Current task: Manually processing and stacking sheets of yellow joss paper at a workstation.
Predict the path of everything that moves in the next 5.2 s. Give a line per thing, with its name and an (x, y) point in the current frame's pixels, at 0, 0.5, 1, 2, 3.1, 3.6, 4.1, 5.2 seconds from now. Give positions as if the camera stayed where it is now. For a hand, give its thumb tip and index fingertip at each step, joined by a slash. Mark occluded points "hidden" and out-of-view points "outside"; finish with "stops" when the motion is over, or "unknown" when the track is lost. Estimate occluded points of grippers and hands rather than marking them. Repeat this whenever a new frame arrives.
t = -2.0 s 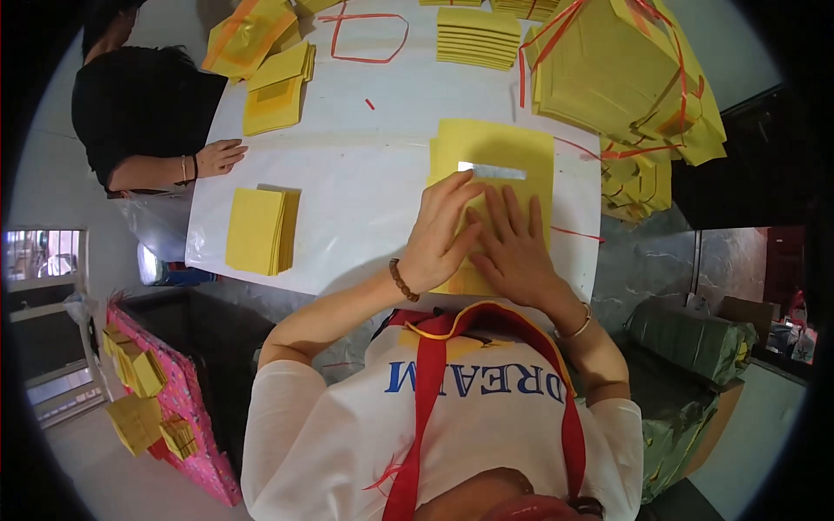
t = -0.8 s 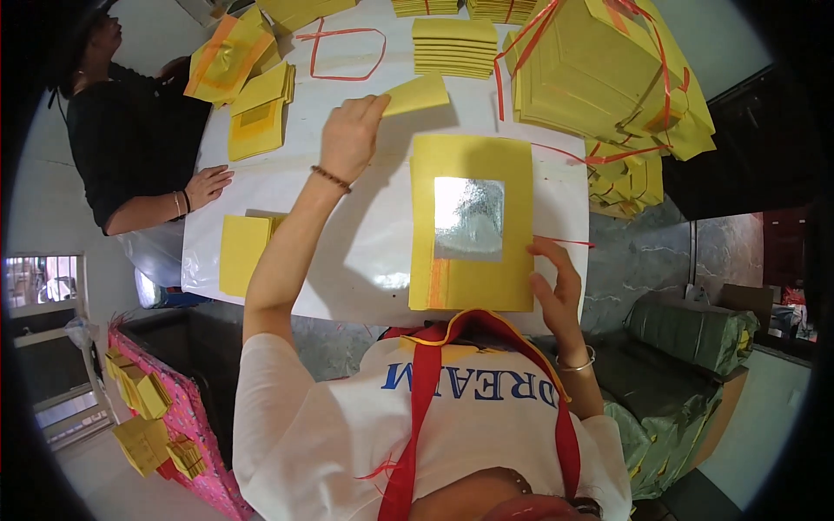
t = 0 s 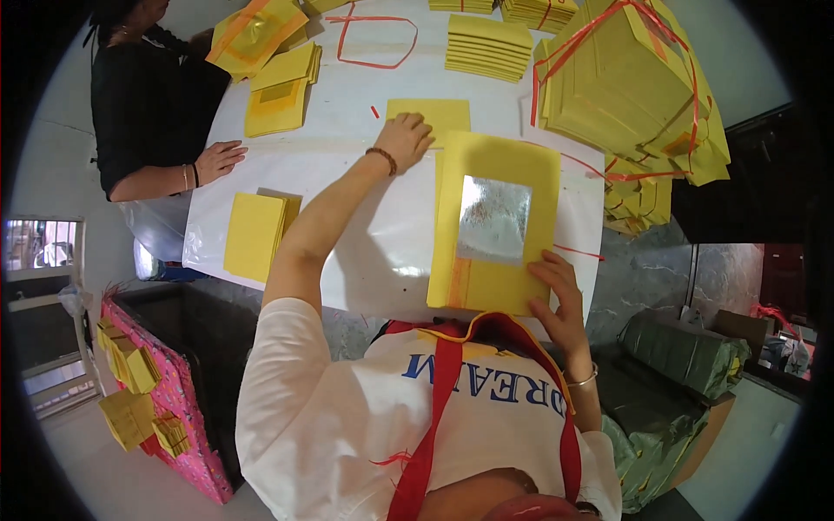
left hand: (427, 140)/(428, 128) (455, 288)/(473, 257) (451, 302)/(468, 268) (445, 282)/(445, 274) (444, 272)/(446, 271) (442, 269)/(446, 268) (450, 283)/(464, 276) (441, 292)/(458, 285)
right hand: (528, 301)/(532, 268) (536, 277)/(531, 255) (540, 275)/(530, 259) (545, 270)/(531, 256) (523, 295)/(533, 248) (523, 312)/(540, 242) (529, 296)/(536, 245) (526, 297)/(535, 245)

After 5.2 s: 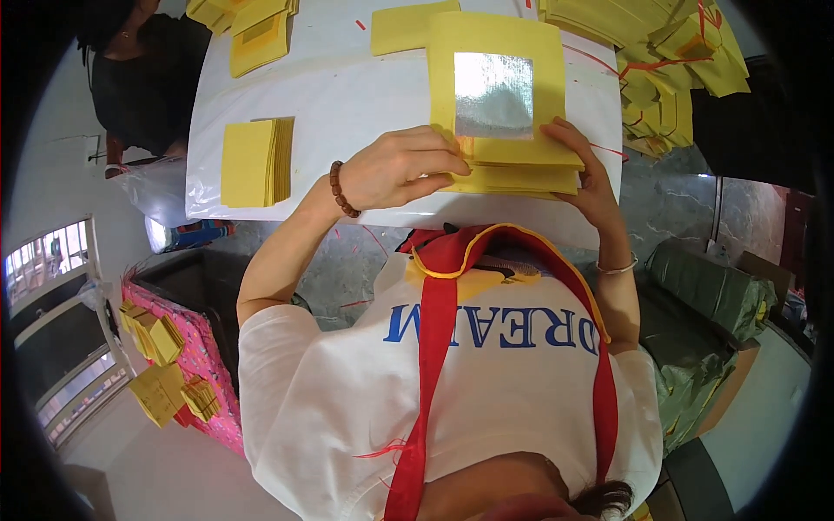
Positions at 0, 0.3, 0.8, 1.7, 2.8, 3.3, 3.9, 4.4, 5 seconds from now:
left hand: (444, 180)/(462, 170) (441, 175)/(463, 172) (444, 192)/(464, 172) (438, 171)/(465, 165) (436, 154)/(463, 135) (434, 151)/(470, 134) (436, 152)/(450, 145) (431, 153)/(453, 132) (443, 179)/(455, 168)

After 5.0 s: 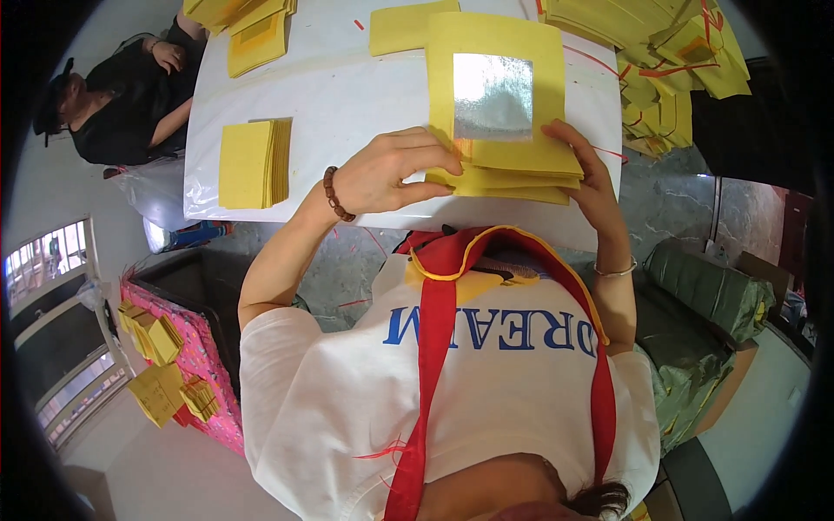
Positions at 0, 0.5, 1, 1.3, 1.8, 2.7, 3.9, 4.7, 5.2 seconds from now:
bunch of yellow joss sheets with silver foil: (494, 98) (493, 97) (493, 98) (494, 97) (494, 102) (494, 100) (494, 148) (497, 113) (496, 111)
left hand: (442, 182)/(453, 172) (439, 165)/(451, 160) (437, 166)/(449, 161) (444, 182)/(458, 168) (443, 202)/(472, 163) (432, 140)/(433, 131) (433, 179)/(445, 164) (430, 136)/(420, 84) (432, 130)/(451, 110)
right hand: (553, 183)/(551, 127) (548, 185)/(550, 128) (547, 182)/(548, 127) (553, 166)/(544, 143) (558, 135)/(546, 128) (562, 149)/(555, 127) (542, 193)/(534, 167) (542, 146)/(545, 109) (540, 138)/(546, 99)

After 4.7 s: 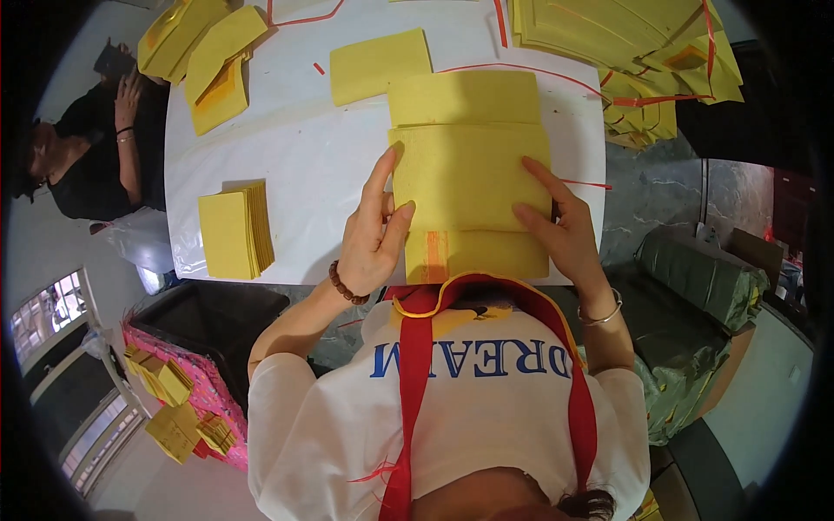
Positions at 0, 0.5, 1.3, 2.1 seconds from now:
left hand: (403, 212)/(387, 155) (404, 206)/(422, 181) (488, 247)/(506, 177) (481, 226)/(502, 196)
right hand: (519, 212)/(523, 166) (517, 200)/(523, 154) (509, 230)/(526, 178) (510, 260)/(507, 216)

